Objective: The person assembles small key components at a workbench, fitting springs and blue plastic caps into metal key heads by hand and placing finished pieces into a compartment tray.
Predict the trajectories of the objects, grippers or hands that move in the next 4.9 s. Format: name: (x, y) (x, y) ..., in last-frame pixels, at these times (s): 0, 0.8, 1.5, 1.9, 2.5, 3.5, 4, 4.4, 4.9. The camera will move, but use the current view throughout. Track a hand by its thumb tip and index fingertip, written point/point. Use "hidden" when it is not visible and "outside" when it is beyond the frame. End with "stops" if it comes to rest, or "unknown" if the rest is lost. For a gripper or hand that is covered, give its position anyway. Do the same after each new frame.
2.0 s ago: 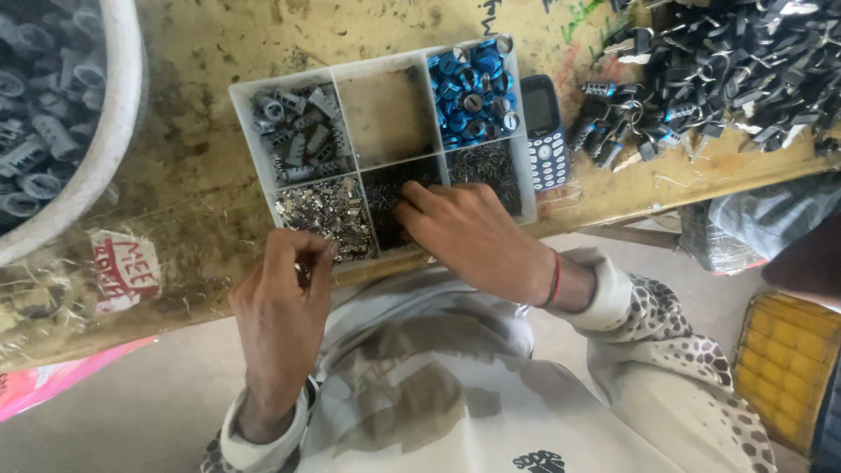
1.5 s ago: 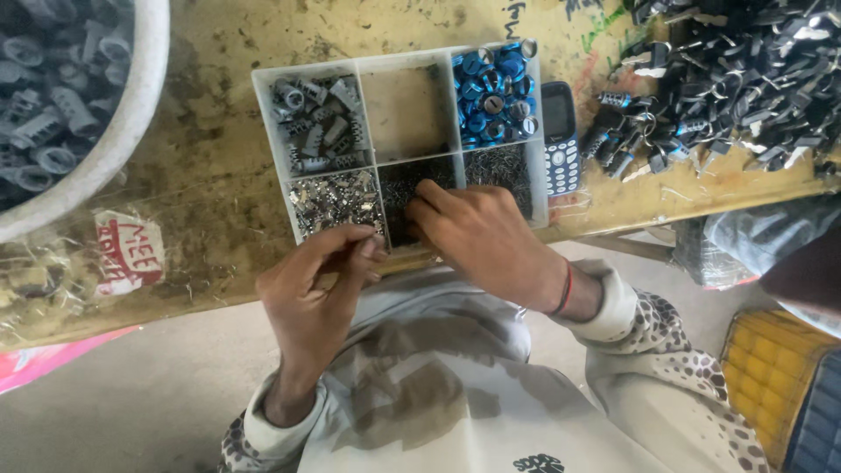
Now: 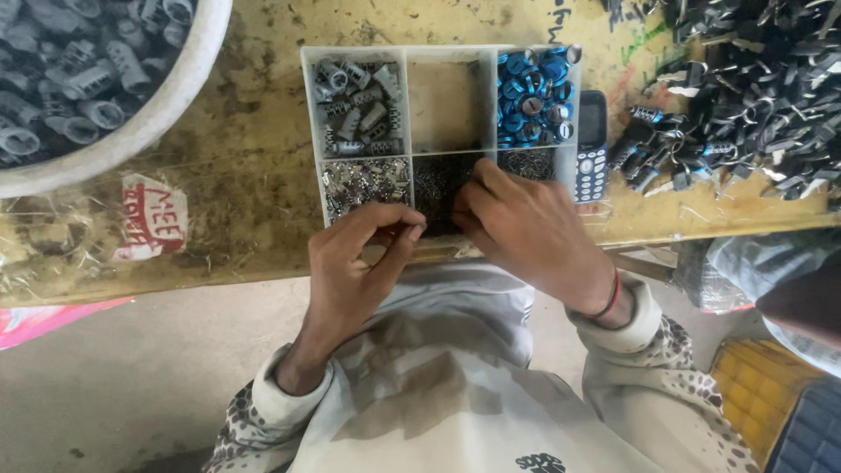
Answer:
grey slotted lock cylinder: hidden hidden hidden hidden hidden (370, 116) (370, 116) (380, 118) (452, 163)
small silver metal piece: (422, 226) (470, 220) (503, 275) hidden hidden (482, 269) (412, 240) (423, 253) (423, 241)
left hand: (414, 230)/(415, 217) (459, 228)/(463, 207) (494, 281)/(496, 267) (494, 311)/(503, 290) (469, 291)/(475, 278) (471, 275)/(475, 265) (406, 243)/(413, 243) (412, 253)/(418, 248) (414, 244)/(420, 236)
right hand: (464, 219)/(473, 210) (484, 218)/(468, 227) (511, 274)/(523, 256) (531, 213)/(536, 203) (526, 185)/(535, 179) (494, 263)/(489, 261) (507, 124)/(497, 118) (391, 132)/(395, 102) (469, 169)/(460, 150)

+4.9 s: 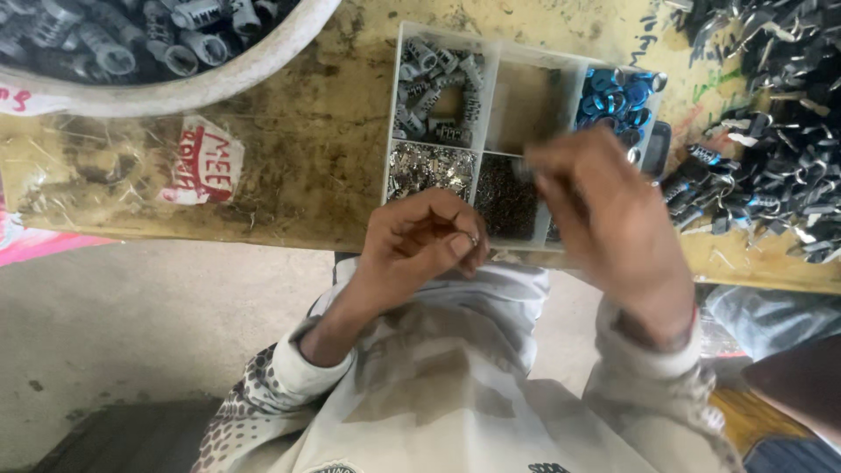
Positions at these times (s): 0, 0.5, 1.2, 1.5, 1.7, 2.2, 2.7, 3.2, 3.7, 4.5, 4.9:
grey slotted lock cylinder: (524, 169) (531, 262) (519, 259) (536, 256) (525, 258) hidden hidden hidden hidden (527, 264) (520, 257)
blue keyhole cap: hidden hidden hidden hidden hidden hidden (630, 139) (640, 136) (674, 167) (532, 263) (523, 260)
small silver metal piece: (473, 240) (522, 267) (512, 261) hidden hidden hidden hidden hidden hidden hidden hidden
left hand: (464, 242)/(470, 234) (510, 273)/(503, 263) (501, 268)/(493, 264) (521, 274)/(519, 248) (526, 274)/(537, 252) outside/(695, 438) (611, 470)/(672, 453) outside/(692, 453) outside (511, 281)/(508, 280) (503, 279)/(516, 250)
right hand: (533, 178)/(533, 158) (519, 270)/(530, 233) (528, 264)/(526, 248) (529, 264)/(541, 224) (551, 245)/(549, 229) (604, 142)/(609, 134) (657, 121)/(658, 128) (645, 136)/(644, 117) (661, 180)/(675, 159) (540, 267)/(534, 249) (519, 269)/(525, 237)

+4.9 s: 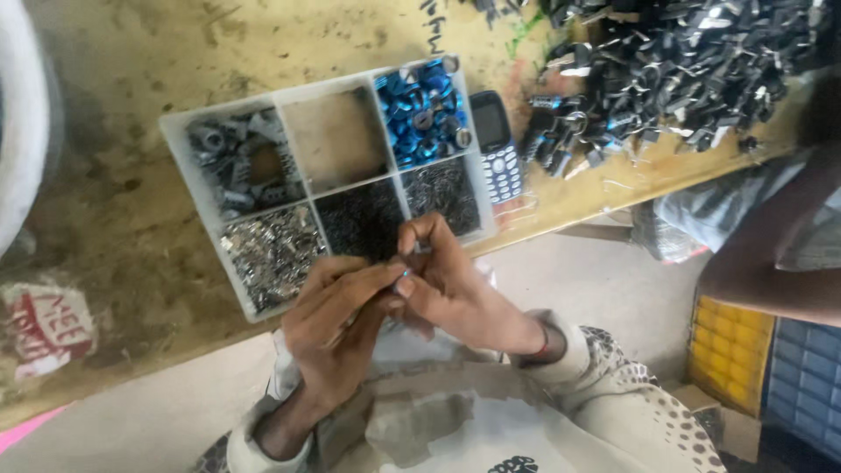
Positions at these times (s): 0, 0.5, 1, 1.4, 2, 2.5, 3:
blue keyhole cap: (406, 272) (396, 263) (459, 285) hidden hidden hidden hidden
bunch of keys with blue-capped cylinders: (565, 134) (566, 135) (535, 233) (582, 231) (545, 135) stops
left hand: (401, 295)/(394, 266) (389, 271)/(387, 248) (443, 290)/(453, 265) (443, 318)/(455, 278) (356, 273)/(350, 234) (278, 269)/(278, 259) (345, 267)/(335, 240)
right hand: (400, 284)/(398, 250) (589, 144)/(599, 131) (494, 277)/(490, 248) (514, 280)/(456, 258) (660, 132)/(699, 100) (406, 242)/(386, 221) (396, 227)/(386, 218)

